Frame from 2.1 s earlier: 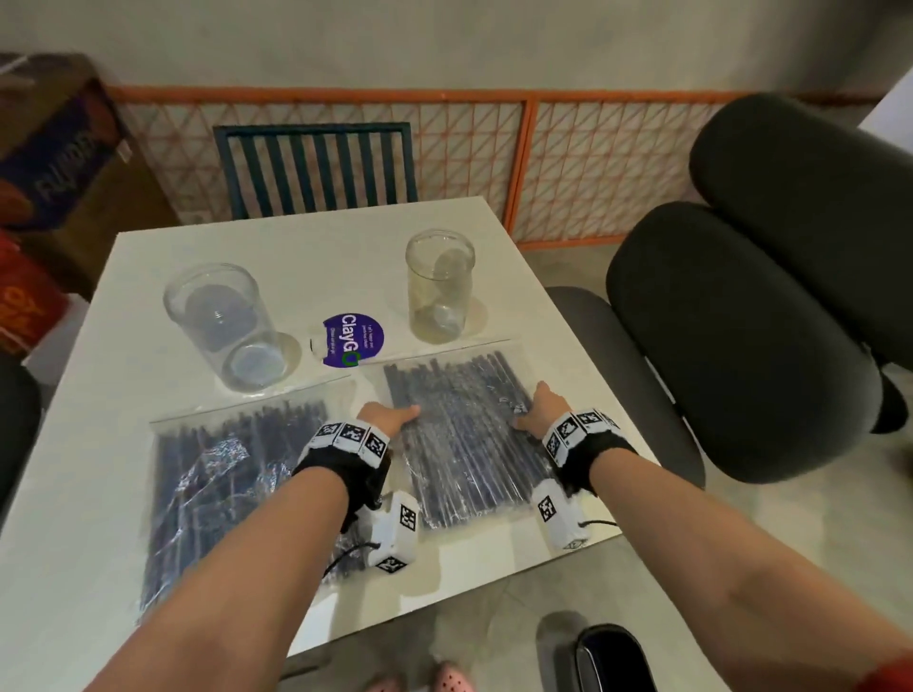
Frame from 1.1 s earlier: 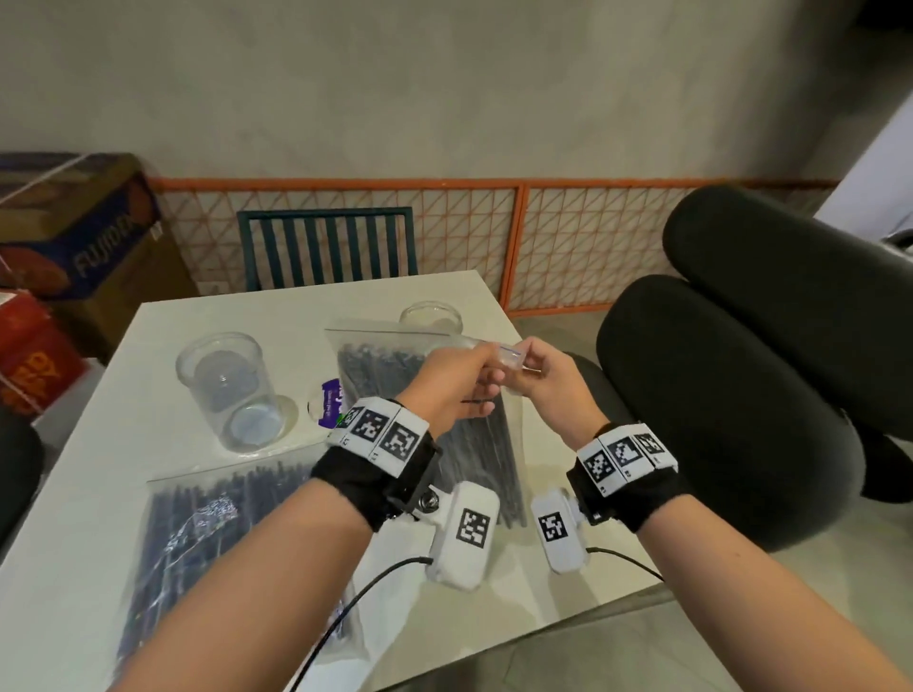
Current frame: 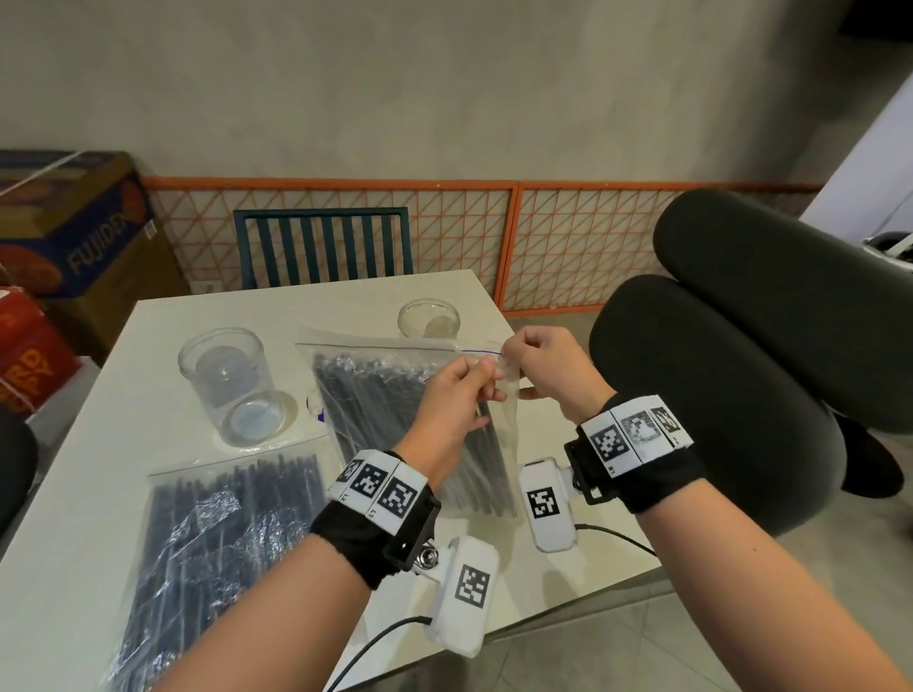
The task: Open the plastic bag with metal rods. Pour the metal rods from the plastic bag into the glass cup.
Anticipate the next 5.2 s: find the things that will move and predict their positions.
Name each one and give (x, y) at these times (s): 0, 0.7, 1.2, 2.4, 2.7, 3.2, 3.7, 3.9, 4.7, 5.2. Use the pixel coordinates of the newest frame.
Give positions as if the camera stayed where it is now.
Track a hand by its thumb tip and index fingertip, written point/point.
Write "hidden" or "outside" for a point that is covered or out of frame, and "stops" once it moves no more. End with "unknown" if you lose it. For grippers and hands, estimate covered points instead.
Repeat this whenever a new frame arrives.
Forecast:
clear zip plastic bag: (421, 421) (434, 412) (451, 406) (438, 404) (438, 405) (443, 407) (449, 411) (448, 412) (440, 426) (438, 416)
bundle of dark metal rods: (421, 428) (438, 423) (454, 416) (434, 416) (436, 411) (441, 419) (445, 417) (451, 412) (441, 419) (440, 410)
left hand: (493, 356)/(504, 375) (482, 350)/(492, 368) (458, 342)/(463, 356) (400, 339)/(404, 345) (388, 345)/(387, 341) (389, 305)/(392, 327) (416, 309)/(411, 337) (414, 317)/(402, 330) (401, 385)/(409, 376) (392, 374)/(384, 385)
right hand: (505, 342)/(502, 356) (488, 332)/(479, 342) (508, 319)/(494, 323) (447, 306)/(439, 314) (472, 306)/(454, 307) (499, 344)/(509, 328) (475, 341)/(485, 354) (494, 340)/(496, 354) (496, 388)/(490, 390) (500, 341)/(501, 369)

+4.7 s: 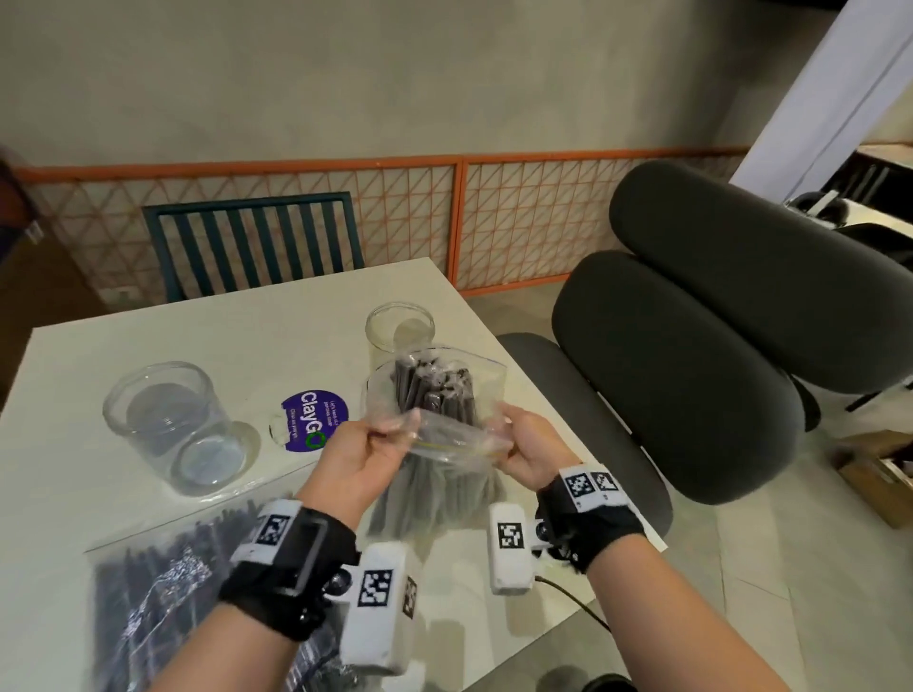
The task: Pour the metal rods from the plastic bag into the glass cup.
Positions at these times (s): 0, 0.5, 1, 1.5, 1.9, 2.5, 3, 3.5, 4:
clear zip plastic bag: (435, 454) (435, 445) (435, 472) (442, 473) (430, 497) (429, 486) (427, 487) (437, 460) (418, 230)
bundle of dark metal rods: (435, 445) (436, 438) (434, 449) (439, 445) (434, 458) (430, 442) (423, 436) (437, 442) (419, 293)
left hand: (387, 415)/(396, 404) (375, 403)/(370, 420) (384, 441)/(393, 448) (376, 418)/(391, 429) (387, 428)/(399, 445) (376, 439)/(386, 442) (386, 465)/(401, 447) (400, 420)/(400, 431) (420, 231)/(437, 240)
right hand: (488, 401)/(483, 404) (492, 353)/(496, 384) (485, 407)/(506, 381) (501, 455)/(496, 444) (490, 433)/(476, 437) (485, 426)/(476, 434) (461, 466)/(450, 450) (486, 423)/(473, 443) (447, 241)/(447, 233)

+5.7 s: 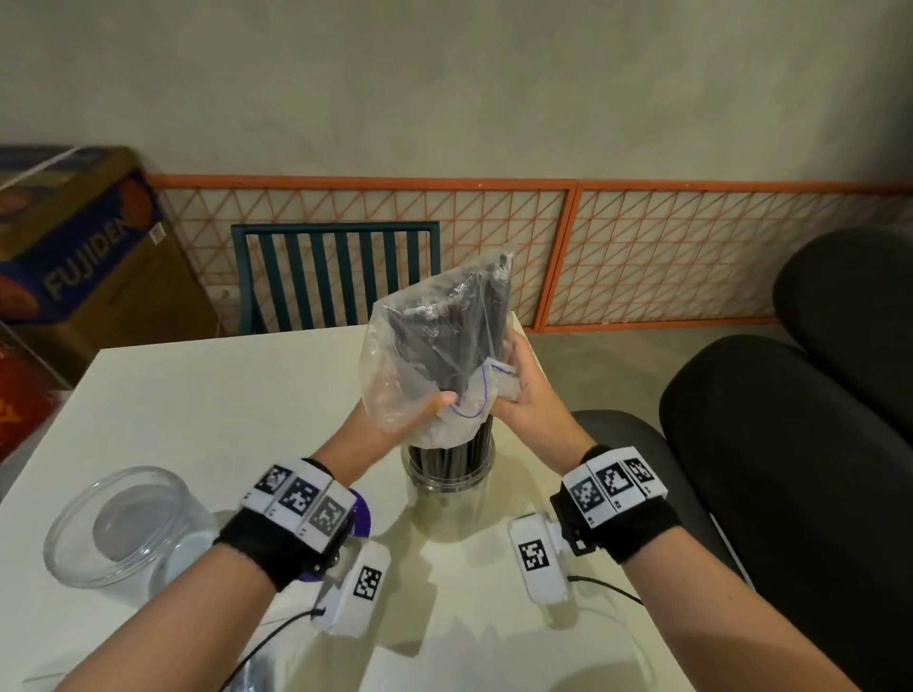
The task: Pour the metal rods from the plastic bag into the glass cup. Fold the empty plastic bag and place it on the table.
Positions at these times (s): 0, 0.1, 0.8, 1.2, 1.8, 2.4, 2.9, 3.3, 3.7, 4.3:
clear zip plastic bag: (438, 350) (435, 350) (453, 316) (421, 330) (490, 589) (520, 524) (516, 583) (488, 563) (466, 531) (492, 611)
bundle of dark metal rods: (451, 374) (451, 380) (447, 451) stops
right hand: (461, 396)/(482, 315) (467, 399)/(491, 306) (495, 372)/(558, 232) (568, 498)/(553, 477) (516, 487)/(529, 510) (641, 446)/(640, 451) (638, 502)/(629, 418) (595, 613)/(641, 534) (609, 687)/outside (606, 615)/(634, 662)

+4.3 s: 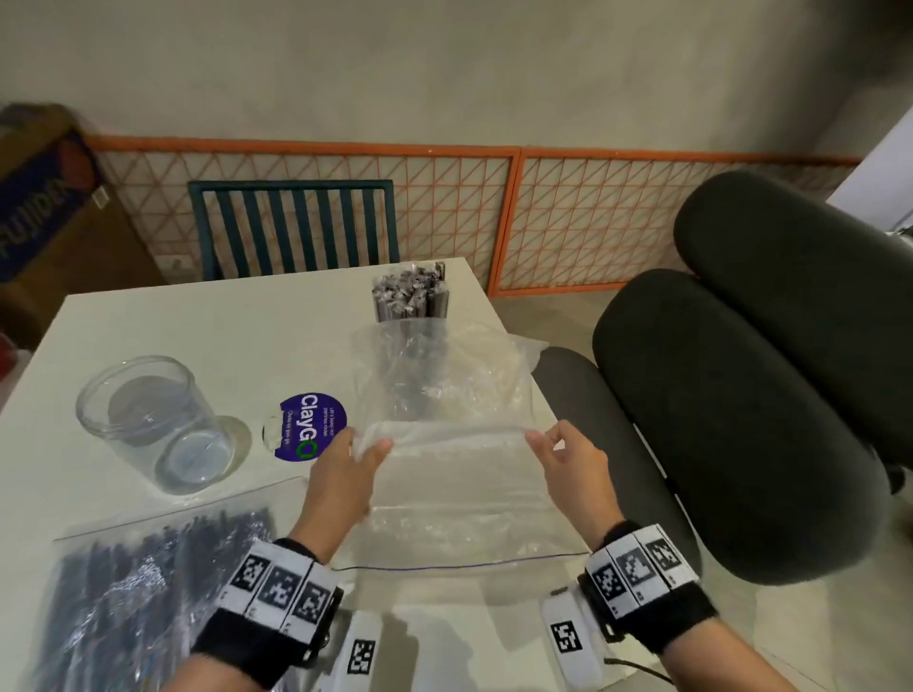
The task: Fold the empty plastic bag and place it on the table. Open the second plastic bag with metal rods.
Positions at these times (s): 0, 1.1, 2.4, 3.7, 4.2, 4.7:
clear zip plastic bag: (449, 457) (389, 562) stops
clear zip plastic bag: (164, 599) (164, 599) (24, 569) outside outside (40, 517)
bundle of dark metal rods: (161, 604) (161, 604) (24, 585) outside outside (35, 520)
left hand: (386, 436)/(365, 440) (283, 498)/(263, 453) (76, 432)/(97, 499) (85, 456)/(106, 500) (37, 449)/(36, 488) outside
right hand: (528, 426)/(546, 451) (342, 506)/(344, 467) (131, 498)/(122, 497) (110, 451)/(99, 459) (90, 433)/(96, 410) (141, 370)/(137, 383)

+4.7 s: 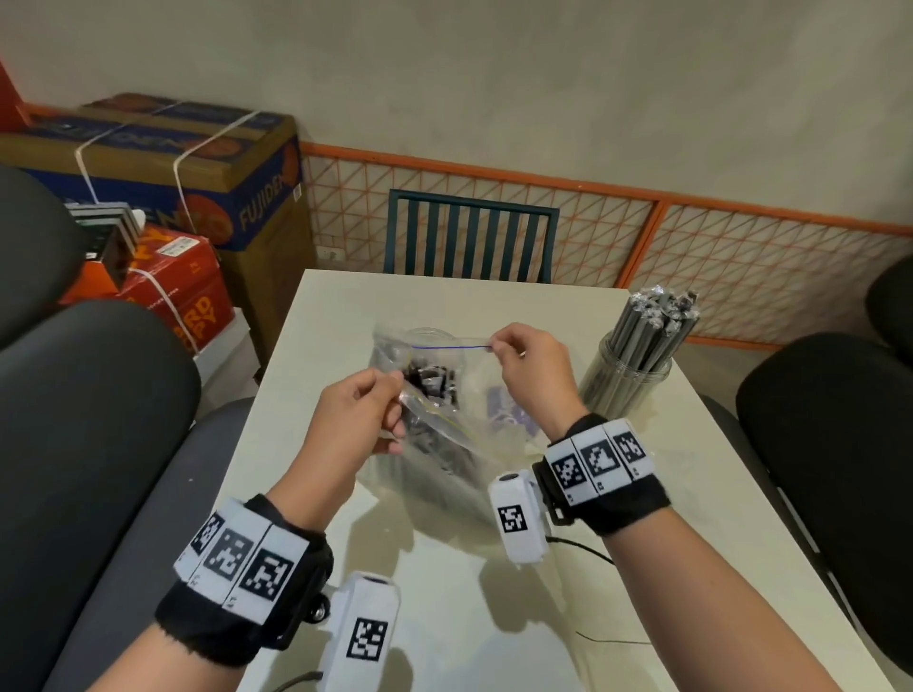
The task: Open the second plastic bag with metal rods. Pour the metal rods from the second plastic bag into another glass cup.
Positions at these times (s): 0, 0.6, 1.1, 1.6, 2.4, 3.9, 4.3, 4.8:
clear zip plastic bag: (442, 431) (428, 422) (451, 419) (440, 429) (438, 454) (444, 450) (453, 436) (449, 468)
bundle of dark metal rods: (439, 432) (414, 423) (440, 409) (438, 423) (435, 446) (442, 436) stops
left hand: (403, 372)/(400, 401) (385, 352)/(384, 355) (375, 367)/(382, 376) (389, 367)/(424, 394) (372, 405)/(385, 396) (416, 459)/(428, 449) (410, 426)/(430, 441) (402, 423)/(427, 445)
right hand: (496, 336)/(483, 345) (473, 338)/(455, 348) (484, 399)/(567, 334) (477, 407)/(466, 406) (481, 434)/(474, 404) (493, 454)/(489, 421) (497, 416)/(493, 395) (499, 441)/(507, 376)

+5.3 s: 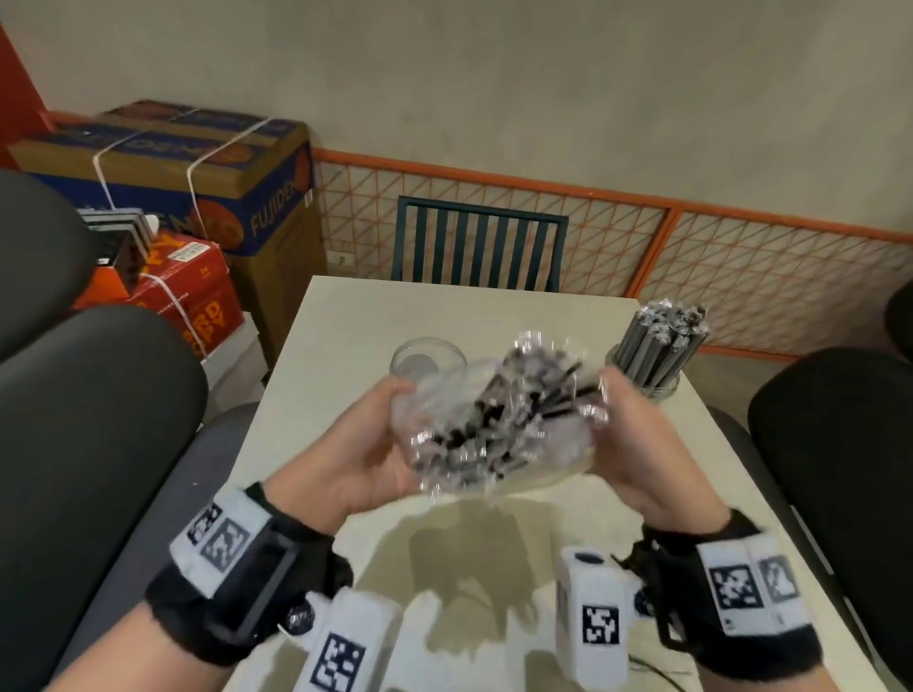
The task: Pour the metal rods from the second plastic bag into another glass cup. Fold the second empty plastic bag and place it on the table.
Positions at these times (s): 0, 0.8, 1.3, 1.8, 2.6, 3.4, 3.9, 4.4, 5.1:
clear zip plastic bag: (496, 428) (454, 220) (424, 234) (428, 259) (426, 296) (440, 247) (503, 283) (616, 460) (726, 498)
bundle of dark metal rods: (499, 421) (443, 246) (426, 255) (428, 277) (424, 307) (437, 382) stops
left hand: (434, 392)/(458, 412) (443, 256)/(430, 203) (418, 271)/(395, 228) (435, 302)/(397, 235) (437, 336)/(404, 280) (416, 240)/(378, 195) (480, 272)/(478, 291) (577, 511)/(560, 501) (706, 458)/(717, 450)
right hand: (564, 382)/(539, 406) (453, 266)/(480, 208) (444, 272)/(460, 220) (442, 300)/(456, 239) (443, 324)/(448, 276) (467, 233)/(503, 171) (594, 270)/(711, 207) (641, 381)/(676, 395) outside

